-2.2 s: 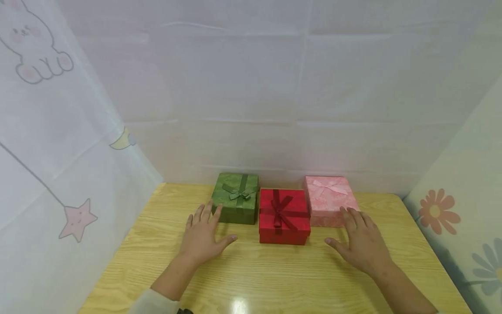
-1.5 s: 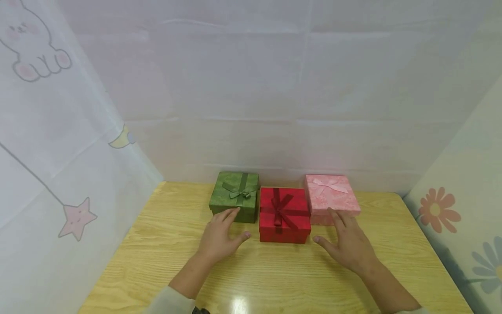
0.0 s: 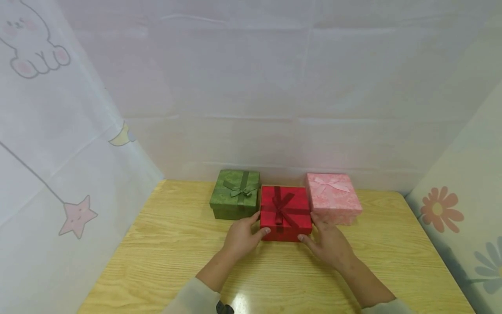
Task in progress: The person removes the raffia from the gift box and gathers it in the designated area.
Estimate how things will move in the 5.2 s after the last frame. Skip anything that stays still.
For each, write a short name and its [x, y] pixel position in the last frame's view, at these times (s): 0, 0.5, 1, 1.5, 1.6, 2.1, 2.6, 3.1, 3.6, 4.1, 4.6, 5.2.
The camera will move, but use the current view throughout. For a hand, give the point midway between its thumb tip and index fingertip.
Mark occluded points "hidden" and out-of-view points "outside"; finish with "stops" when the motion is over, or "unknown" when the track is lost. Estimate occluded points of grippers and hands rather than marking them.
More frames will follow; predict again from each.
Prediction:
red gift box lid with ribbon bow: [285, 208] [285, 207] [286, 205] [288, 200] [288, 200] [287, 199] [289, 201] [290, 204] [288, 200] [284, 203] [279, 205] [270, 204]
left hand: [259, 219] [258, 219] [259, 216] [260, 213] [260, 212] [255, 210] [257, 212] [253, 213] [253, 213] [251, 212] [247, 214] [240, 215]
right hand: [299, 223] [300, 223] [302, 220] [301, 216] [301, 215] [302, 215] [307, 212] [308, 213] [307, 211] [303, 214] [298, 218] [287, 219]

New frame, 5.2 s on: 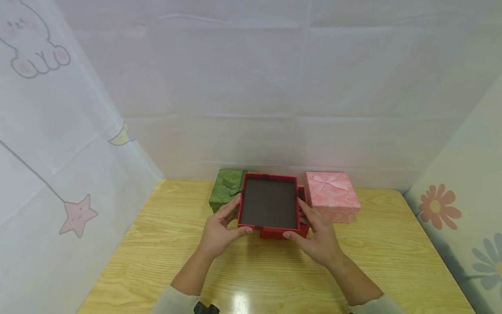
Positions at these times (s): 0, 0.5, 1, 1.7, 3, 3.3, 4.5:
red gift box lid with ribbon bow: [269, 202] [256, 202] [241, 201] [219, 201] [185, 203] [182, 206] [186, 214]
left hand: [239, 213] [225, 214] [209, 214] [187, 214] [153, 217] [151, 218] [159, 220]
right hand: [285, 217] [271, 216] [255, 215] [235, 213] [199, 214] [196, 215] [197, 225]

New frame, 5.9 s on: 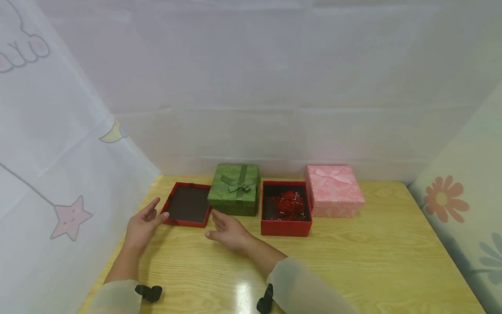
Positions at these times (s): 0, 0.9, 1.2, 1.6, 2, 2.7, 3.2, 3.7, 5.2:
left hand: [157, 205] [191, 203] [202, 207] [216, 208] [231, 209] [252, 212] [262, 211] stops
right hand: [203, 221] [218, 216] [231, 210] [244, 205] [257, 206] [276, 201] [281, 200] [283, 199] [278, 205]

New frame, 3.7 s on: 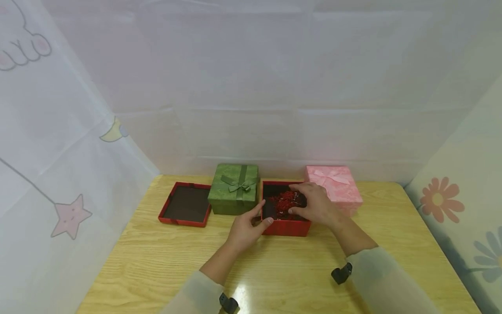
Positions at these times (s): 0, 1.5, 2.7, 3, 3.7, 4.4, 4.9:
bunch of red shredded raffia: [287, 201] [282, 206] [282, 205] [283, 201] [294, 196] [316, 199] [333, 208]
right hand: [283, 198] [277, 205] [280, 203] [280, 198] [289, 191] [313, 195] [327, 204]

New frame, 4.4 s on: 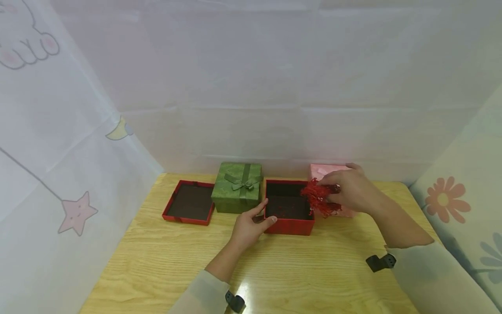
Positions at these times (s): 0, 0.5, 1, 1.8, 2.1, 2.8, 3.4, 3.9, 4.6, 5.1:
bunch of red shredded raffia: [319, 198] [337, 207] [351, 217] [372, 228] [378, 229] stops
left hand: [265, 209] [265, 209] [265, 209] [266, 209] [266, 209] [266, 208] [264, 206] [250, 200] [225, 197] [216, 195]
right hand: [316, 194] [331, 203] [346, 212] [366, 223] [371, 223] [373, 223] [370, 210] [353, 203] [316, 195] [285, 195]

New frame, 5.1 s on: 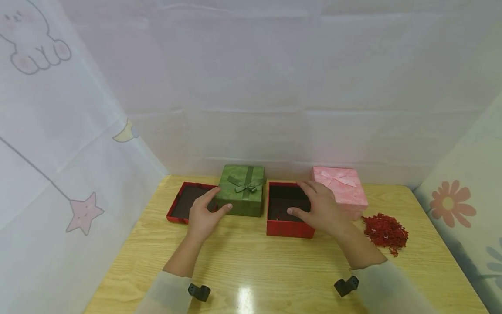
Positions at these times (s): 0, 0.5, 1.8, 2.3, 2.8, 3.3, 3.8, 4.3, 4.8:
green gift box lid with ribbon bow: [242, 185] [242, 185] [241, 184] [240, 183] [239, 178] [238, 177] [240, 172] [244, 174] [243, 179]
left hand: [219, 197] [216, 196] [215, 194] [215, 192] [214, 188] stops
right hand: [287, 197] [263, 195] [249, 199] [249, 197] [250, 191] [251, 188] [257, 183] [263, 177] [264, 181]

